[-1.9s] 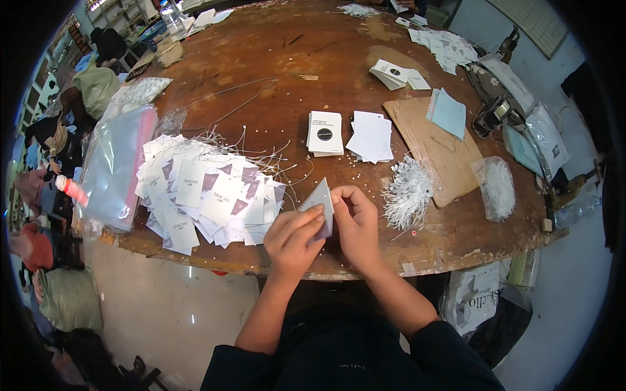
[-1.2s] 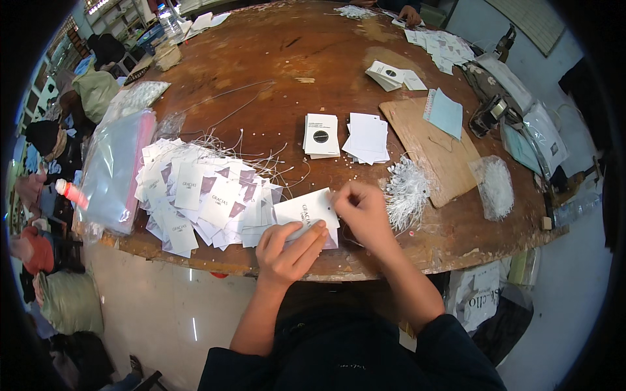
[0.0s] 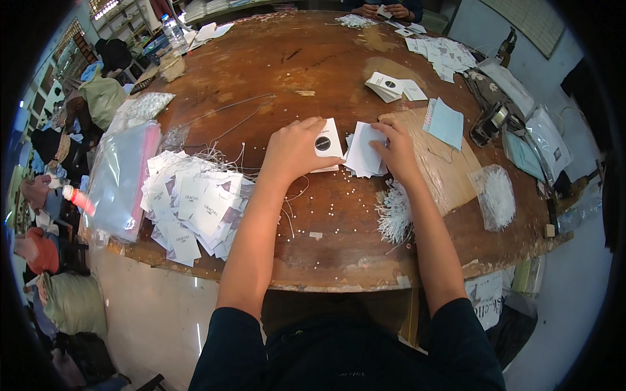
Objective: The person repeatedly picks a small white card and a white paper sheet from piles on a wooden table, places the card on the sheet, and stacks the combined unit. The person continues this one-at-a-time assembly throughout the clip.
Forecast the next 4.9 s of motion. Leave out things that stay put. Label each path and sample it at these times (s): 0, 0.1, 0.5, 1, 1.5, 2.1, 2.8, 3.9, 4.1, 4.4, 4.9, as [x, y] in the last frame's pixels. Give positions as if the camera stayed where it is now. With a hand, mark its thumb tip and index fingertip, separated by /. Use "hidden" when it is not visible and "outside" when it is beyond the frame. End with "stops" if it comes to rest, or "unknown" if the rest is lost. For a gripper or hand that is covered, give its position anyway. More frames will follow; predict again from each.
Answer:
small card with black circle: [326, 141] [321, 138] [317, 158] [329, 190] [332, 187] [333, 192] [318, 186] hidden hidden hidden hidden
white paper sheet: [366, 148] [367, 148] [359, 183] [349, 195] [351, 194] [348, 203] [348, 191] [333, 188] stops
left hand: [336, 164]/[321, 123] [336, 160]/[320, 118] [325, 169]/[307, 125] [338, 198]/[334, 156] [328, 185]/[317, 162] [325, 187]/[321, 174] [306, 177]/[300, 175] [322, 185]/[319, 174] stops
right hand: [373, 142]/[374, 126] [377, 140]/[377, 126] [370, 157]/[373, 144] [353, 171]/[353, 165] [347, 173]/[346, 162] [340, 181]/[343, 173] [350, 170]/[357, 181] [342, 177]/[346, 179] stops

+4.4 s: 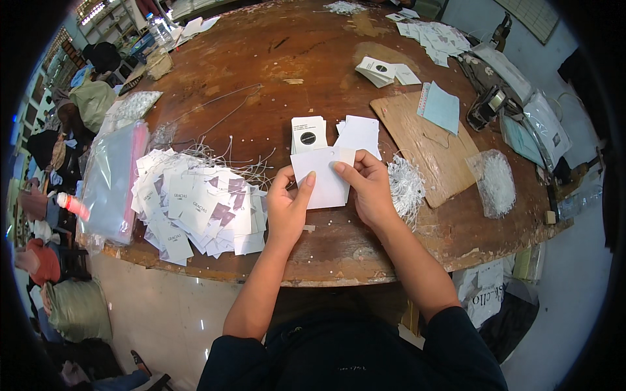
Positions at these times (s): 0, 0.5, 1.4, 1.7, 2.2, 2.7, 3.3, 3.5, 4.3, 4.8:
white paper sheet: [322, 179] [322, 181] [321, 181] [320, 183] [324, 189] [333, 241] [300, 211] [300, 212] [296, 210] [244, 198]
thin white tag string: hidden hidden hidden hidden [419, 146] [336, 206] [319, 194] [321, 193] [326, 189] hidden
left hand: [311, 175]/[308, 168] [312, 176]/[309, 168] [318, 178]/[317, 168] [320, 179]/[318, 170] [324, 187]/[325, 172] [322, 237]/[330, 215] [298, 210]/[294, 197] [298, 211]/[294, 199] [303, 226]/[311, 215] [236, 192]/[222, 172]
right hand: [336, 165]/[338, 161] [336, 165]/[337, 164] [345, 162]/[344, 161] [407, 148]/[406, 142] [425, 133]/[422, 129] [342, 209]/[344, 205] [325, 193]/[328, 184] [325, 194]/[328, 195] [324, 195]/[318, 199] [354, 142]/[368, 129]

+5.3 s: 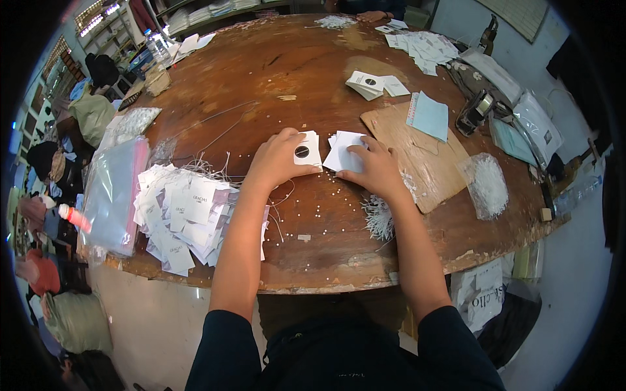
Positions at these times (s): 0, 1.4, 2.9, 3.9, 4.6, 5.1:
small card with black circle: [305, 150] [276, 186] [311, 171] [325, 178] [333, 204] [349, 219]
white paper sheet: [345, 152] [345, 148] [309, 201] [310, 206] [311, 227] [321, 239]
thin white tag string: hidden hidden hidden hidden [410, 158] [357, 177]
left hand: [315, 170]/[302, 137] [280, 182]/[263, 157] [291, 184]/[302, 177] [306, 197]/[306, 187] [309, 217]/[309, 207] [317, 225]/[321, 211]
right hand: [340, 176]/[351, 151] [343, 168]/[354, 146] [323, 176]/[316, 184] [331, 173]/[326, 176] [413, 153]/[413, 148] [362, 187]/[356, 168]

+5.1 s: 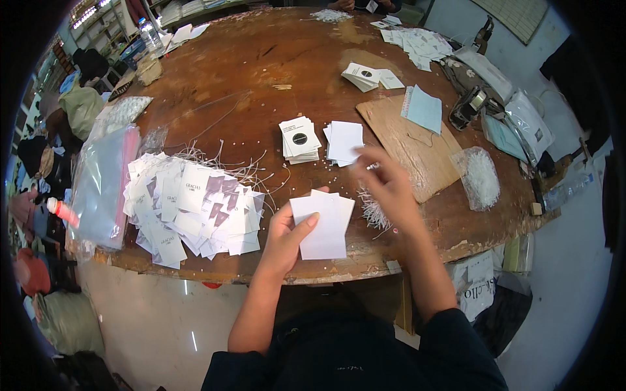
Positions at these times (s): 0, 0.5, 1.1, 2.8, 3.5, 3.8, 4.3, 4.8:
small card with black circle: [348, 206] [307, 179] hidden hidden hidden hidden hidden hidden
white paper sheet: [321, 226] [289, 206] [300, 211] [192, 196] stops
small card with black circle: [299, 137] [299, 137] [299, 137] [280, 173] [295, 204] [293, 203] [303, 193] [314, 183]
white paper sheet: [345, 141] [345, 141] [345, 141] [345, 141] [347, 144] [347, 133] [294, 214] [294, 209]
thin white tag string: [355, 164] [340, 176] [314, 184] hidden hidden hidden hidden hidden
left hand: [315, 212]/[319, 199] [282, 198]/[285, 187] [296, 205]/[291, 191] [277, 175]/[276, 163] [292, 201]/[290, 190] [290, 197]/[291, 186] [259, 192]/[298, 187] [284, 196]/[296, 191]
right hand: [360, 175]/[354, 155] [365, 167]/[366, 178] [318, 187]/[321, 185] [308, 172]/[314, 180] [350, 171]/[350, 139] [355, 160]/[354, 130] [320, 242]/[298, 202] [316, 229]/[307, 186]

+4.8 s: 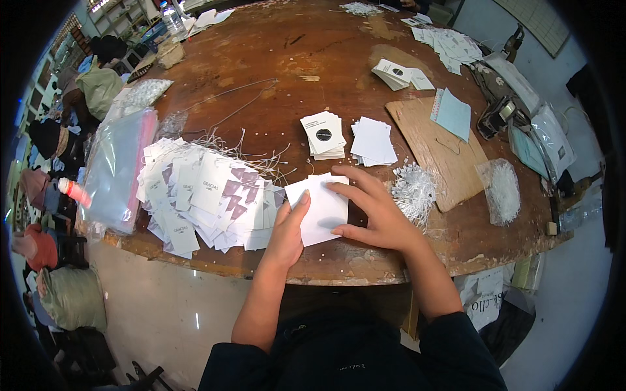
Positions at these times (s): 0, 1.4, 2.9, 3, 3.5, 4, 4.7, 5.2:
small card with black circle: [338, 182] [348, 190] [349, 192] [348, 192] [357, 197] [336, 181] hidden hidden
white paper sheet: [317, 209] [326, 215] [324, 212] [322, 212] [337, 221] [316, 204] [335, 212] [340, 214]
thin white tag string: hidden hidden hidden [414, 166] [400, 169] [380, 172] [350, 189] [351, 187]
left hand: [306, 194]/[319, 188] [319, 200]/[323, 179] [320, 204]/[322, 193] [319, 204]/[322, 193] [328, 212]/[337, 199] [304, 198]/[307, 187] [328, 210]/[326, 196] [334, 214]/[331, 198]
right hand: [337, 231]/[331, 186] [341, 199]/[336, 177] [405, 167]/[407, 165] [413, 157]/[412, 158] [343, 195]/[335, 187] [421, 166]/[420, 183] [352, 193]/[357, 193] [353, 192]/[357, 192]

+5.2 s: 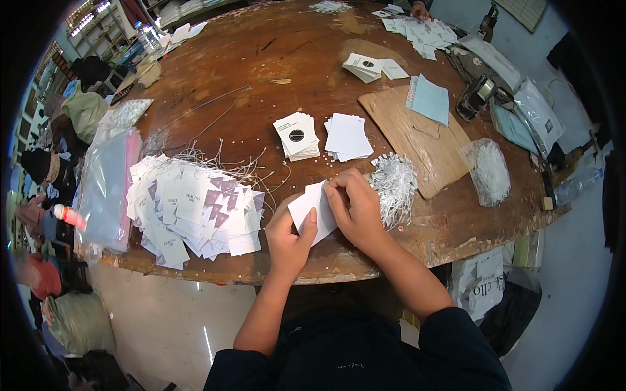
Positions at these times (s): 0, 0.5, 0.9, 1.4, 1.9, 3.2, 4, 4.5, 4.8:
white paper sheet: [313, 211] [306, 206] [213, 196] [183, 207] stops
small card with black circle: [296, 134] [296, 134] [296, 134] [296, 134] [299, 136] [274, 141] [279, 143] hidden hidden
white paper sheet: [347, 136] [347, 136] [347, 136] [347, 136] [347, 135] [350, 133] [341, 131] [305, 164] [315, 169]
left hand: [313, 212]/[309, 197] [311, 221]/[321, 205] [224, 220]/[224, 197] [292, 161]/[271, 131] [310, 160]/[286, 124] [265, 143]/[252, 130] [276, 157]/[276, 137] [293, 158]/[306, 152] [300, 162]/[315, 159]
right hand: [329, 189]/[333, 188] [332, 191]/[330, 199] [360, 160]/[366, 163] [348, 160]/[356, 128] [350, 160]/[355, 133] [353, 151]/[360, 128] [350, 160]/[354, 124] [322, 184]/[320, 143] [336, 147]/[329, 150]

